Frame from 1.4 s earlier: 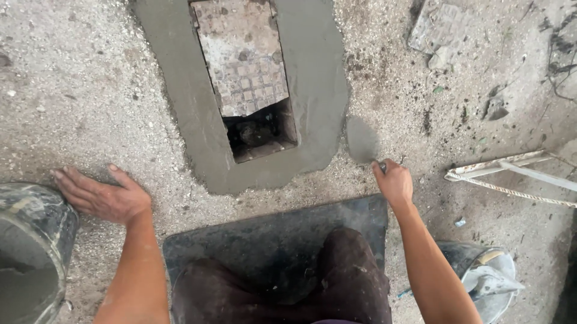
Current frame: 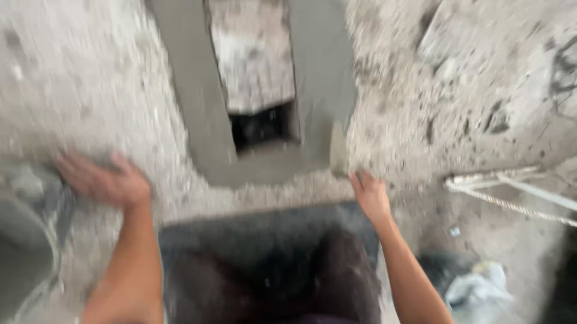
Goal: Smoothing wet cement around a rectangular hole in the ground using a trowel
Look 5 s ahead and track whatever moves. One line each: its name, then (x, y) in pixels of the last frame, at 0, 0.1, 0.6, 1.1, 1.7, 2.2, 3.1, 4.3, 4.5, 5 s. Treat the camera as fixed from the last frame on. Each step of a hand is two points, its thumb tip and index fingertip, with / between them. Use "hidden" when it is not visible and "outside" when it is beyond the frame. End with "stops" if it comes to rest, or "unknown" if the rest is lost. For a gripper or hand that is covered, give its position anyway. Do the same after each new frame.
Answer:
cement-coated trowel: (340, 153) (340, 150) (339, 149) (345, 146) (358, 147) (349, 177) (356, 113) (355, 127) (355, 142) (363, 99)
right hand: (355, 177)/(360, 180) (351, 171)/(356, 167) (348, 170)/(353, 169) (354, 168)/(355, 173) (373, 163)/(382, 166) (368, 188)/(377, 188) (375, 117)/(387, 113) (379, 133)/(390, 139) (377, 147)/(388, 151) (383, 116)/(391, 123)

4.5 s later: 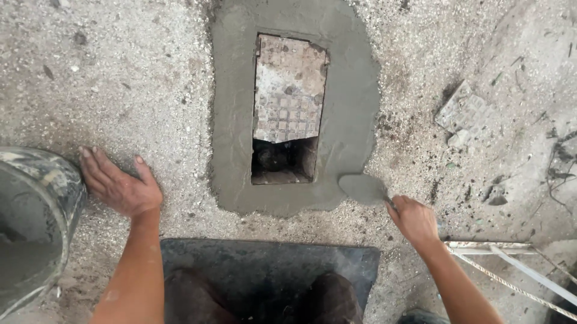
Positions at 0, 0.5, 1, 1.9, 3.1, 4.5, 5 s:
cement-coated trowel: (367, 190) (384, 153) (382, 297) (354, 179) (383, 230) (357, 148) (378, 227)
left hand: (133, 157)/(91, 149) (134, 156)/(92, 149) (135, 159)/(88, 149) (196, 312)/(174, 287) (202, 307)/(181, 284) (197, 307)/(179, 286) (196, 308)/(178, 287)
right hand: (388, 201)/(396, 206) (399, 173)/(405, 181) (389, 306)/(399, 316) (363, 200)/(370, 208) (387, 254)/(389, 266) (359, 167)/(359, 174) (375, 245)/(370, 257)

